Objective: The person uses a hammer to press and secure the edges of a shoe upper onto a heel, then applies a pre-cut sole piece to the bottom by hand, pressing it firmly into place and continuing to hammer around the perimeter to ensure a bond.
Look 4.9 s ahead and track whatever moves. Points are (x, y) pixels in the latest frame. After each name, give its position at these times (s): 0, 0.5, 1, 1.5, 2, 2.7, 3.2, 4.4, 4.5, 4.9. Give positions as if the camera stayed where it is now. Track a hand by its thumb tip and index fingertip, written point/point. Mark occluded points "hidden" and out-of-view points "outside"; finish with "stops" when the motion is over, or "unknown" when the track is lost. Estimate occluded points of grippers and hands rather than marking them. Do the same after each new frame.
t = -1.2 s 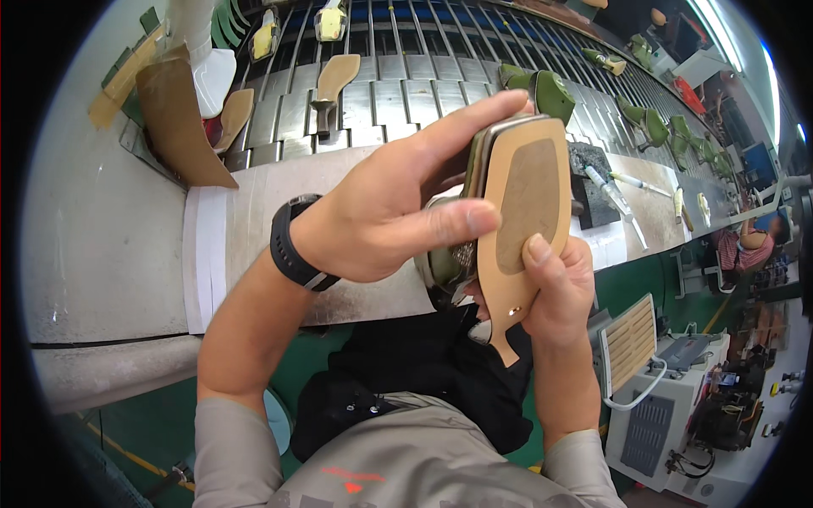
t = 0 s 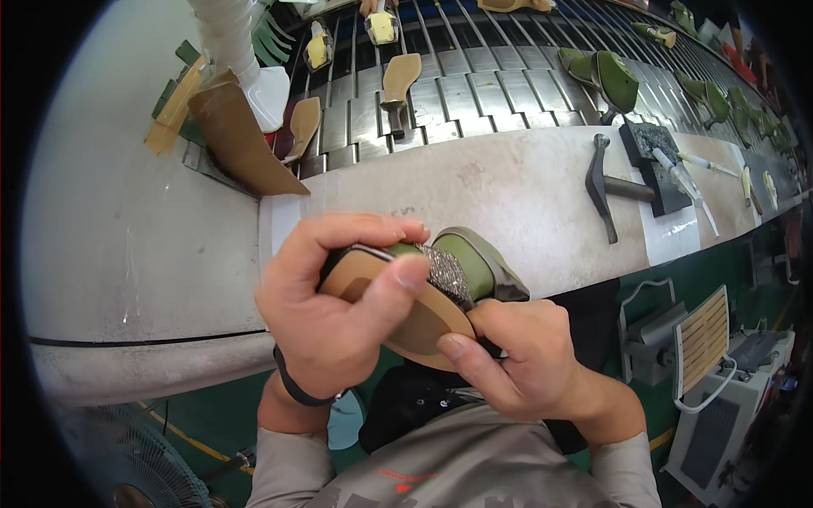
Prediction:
green and silver high-heeled shoe with tan sole: (426, 295) (493, 223) (489, 203) (559, 230) (501, 255) (496, 245) (496, 248) (516, 241) stops
left hand: (411, 258)/(394, 224) (464, 66)/(486, 55) (487, 65)/(504, 60) (463, 56)/(548, 98) (432, 107)/(495, 164) (453, 145)/(521, 185) (485, 164)/(520, 186) (545, 141)/(530, 149) (542, 140)/(528, 150) (540, 153)/(535, 148)
right hand: (441, 341)/(470, 341) (528, 256)/(508, 275) (515, 224)/(497, 253) (623, 179)/(597, 131) (534, 320)/(541, 288) (531, 246)/(517, 206) (531, 242)/(514, 203) (520, 193)/(534, 182) (524, 195)/(541, 187) (526, 214)/(545, 221)

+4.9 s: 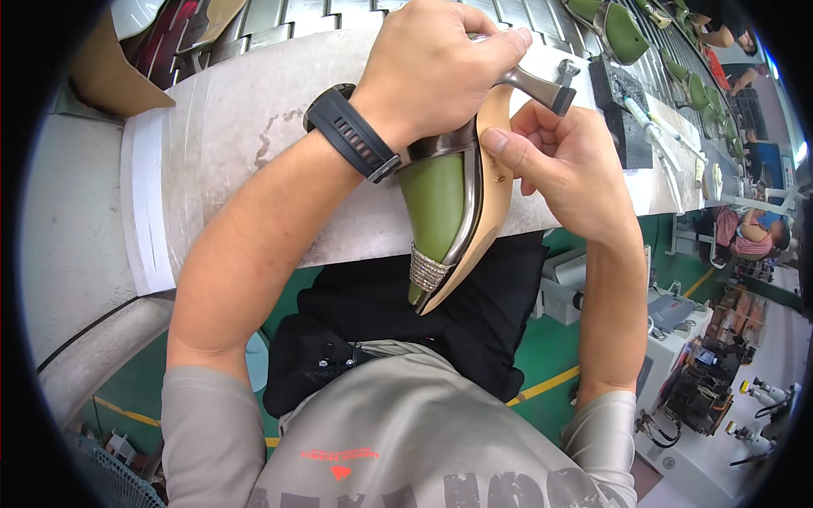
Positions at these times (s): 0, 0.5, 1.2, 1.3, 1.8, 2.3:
green and silver high-heeled shoe with tan sole: (460, 169) (460, 171) (462, 171) (459, 167) (398, 192) (418, 174)
left hand: (516, 61)/(506, 55) (515, 63)/(504, 60) (528, 38)/(501, 58) (515, 33)/(493, 52) (379, 250)/(343, 139) (412, 255)/(406, 150)
right hand: (483, 134)/(502, 147) (474, 141)/(508, 159) (475, 163)/(479, 135) (463, 126)/(477, 110) (438, 201)/(455, 117) (446, 195)/(454, 120)

